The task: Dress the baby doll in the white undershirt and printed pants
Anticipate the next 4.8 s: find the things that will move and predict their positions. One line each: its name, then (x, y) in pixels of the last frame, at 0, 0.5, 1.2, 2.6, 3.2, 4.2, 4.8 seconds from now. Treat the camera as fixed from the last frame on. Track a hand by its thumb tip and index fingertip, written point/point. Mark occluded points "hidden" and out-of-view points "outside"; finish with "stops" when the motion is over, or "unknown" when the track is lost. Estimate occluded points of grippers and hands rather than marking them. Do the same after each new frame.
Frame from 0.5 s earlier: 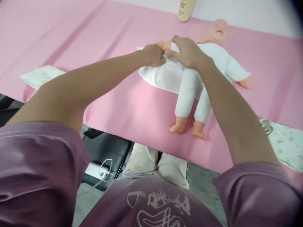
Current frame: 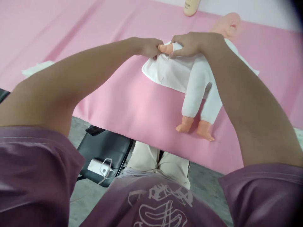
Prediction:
baby doll with white cloth body: (208, 71) (207, 72) (207, 74) (219, 61) (206, 59) (188, 61) (183, 60)
white baby undershirt: (175, 72) (176, 72) (177, 72) (181, 68) (175, 65) (214, 75) (205, 71)
left hand: (160, 57)/(163, 58) (166, 51)/(164, 53) (164, 55)/(161, 55) (170, 53)/(174, 40) (173, 39)/(176, 34) (189, 29)/(182, 31) (158, 31)/(157, 45)
right hand: (167, 63)/(173, 50) (171, 64)/(173, 52) (168, 63)/(175, 54) (233, 51)/(234, 64) (227, 58)/(229, 50) (208, 58)/(217, 52) (211, 59)/(216, 60)

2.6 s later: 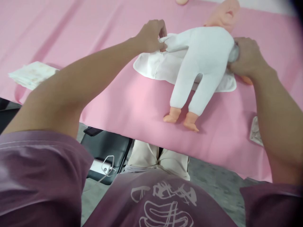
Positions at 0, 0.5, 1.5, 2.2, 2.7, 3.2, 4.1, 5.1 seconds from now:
baby doll with white cloth body: (208, 57) (197, 55) (180, 56) (175, 56) (175, 61) (171, 55) stops
white baby undershirt: (173, 66) (166, 64) (199, 76) (193, 72) (193, 75) (195, 72) (195, 72) (198, 71)
left hand: (161, 50)/(164, 36) (163, 36)/(166, 31) (178, 25)/(172, 28) (148, 29)/(147, 42) (210, 63)/(217, 53) (214, 44)/(226, 29) (215, 55)/(211, 48) (213, 52)/(214, 31)
right hand: (220, 47)/(221, 59) (215, 53)/(217, 45) (197, 54)/(206, 48) (200, 55)/(206, 55) (205, 72)/(222, 50) (212, 68)/(240, 39) (225, 45)/(232, 52) (215, 54)/(218, 55)

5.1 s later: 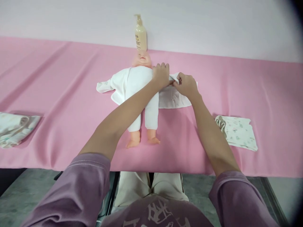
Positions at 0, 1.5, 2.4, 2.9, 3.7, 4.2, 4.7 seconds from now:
white baby undershirt: (165, 95) (161, 87) (161, 90) (163, 89) (165, 88) (165, 88) (164, 91)
left hand: (171, 81)/(167, 69) (121, 86)/(122, 81) (109, 101)/(100, 94) unknown
right hand: (173, 82)/(175, 83) (164, 104)/(173, 99) (180, 103)/(181, 96) unknown

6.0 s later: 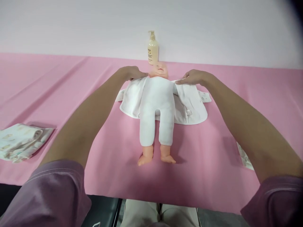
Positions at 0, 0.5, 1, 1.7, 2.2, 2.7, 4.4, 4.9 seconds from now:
white baby undershirt: (179, 102) (178, 102) (177, 102) (179, 104) (181, 106) (183, 107) (119, 136) (119, 136)
printed baby pants: (245, 158) (245, 158) (245, 158) (245, 158) (245, 158) (245, 158) (238, 176) (194, 169)
left hand: (149, 78)/(139, 79) (145, 77)/(142, 78) (141, 78)/(142, 77) (135, 92)/(136, 84) (131, 106)/(127, 92) (127, 104)/(127, 94) unknown

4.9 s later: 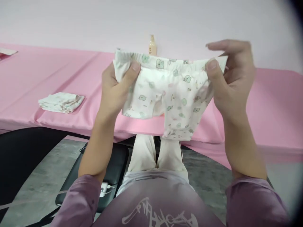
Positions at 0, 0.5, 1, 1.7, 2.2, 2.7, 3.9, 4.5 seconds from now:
printed baby pants: (168, 88) (174, 83) (177, 75) (157, 67) (165, 71) (164, 80) (164, 83) (166, 80)
left hand: (139, 61)/(139, 67) (154, 53)/(149, 52) (174, 72)/(169, 68) (164, 26)/(162, 25) (163, 25)/(164, 33) unknown
right hand: (211, 64)/(205, 54) (196, 57)/(202, 52) (194, 6)/(196, 19) (164, 61)/(169, 57) (164, 76)/(163, 74) (162, 83)/(159, 78) (167, 90)/(160, 78) (167, 85)/(161, 77)

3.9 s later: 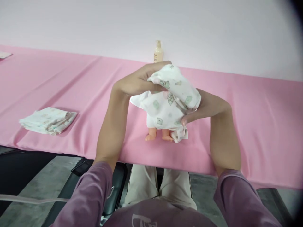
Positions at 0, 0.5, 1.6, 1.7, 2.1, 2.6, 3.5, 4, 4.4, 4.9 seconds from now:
baby doll with white cloth body: (152, 123) (152, 123) (152, 123) (152, 123) (152, 123) (152, 123) (152, 123) (152, 123) (163, 99) (163, 99)
printed baby pants: (173, 101) (176, 97) (172, 120) (168, 126) (164, 142) (164, 141) (166, 134) (167, 135) (169, 133) (167, 130)
left hand: (174, 86)/(168, 80) (174, 72)/(169, 77) (166, 113)/(164, 110) (161, 122)/(159, 126) (149, 139)/(147, 139) (146, 135)/(148, 135) (147, 129)/(147, 116) (172, 127)/(166, 122) (170, 130)/(170, 125) (170, 121)/(171, 120)
right hand: (183, 125)/(172, 105) (183, 119)/(173, 102) (168, 113)/(171, 102) unknown

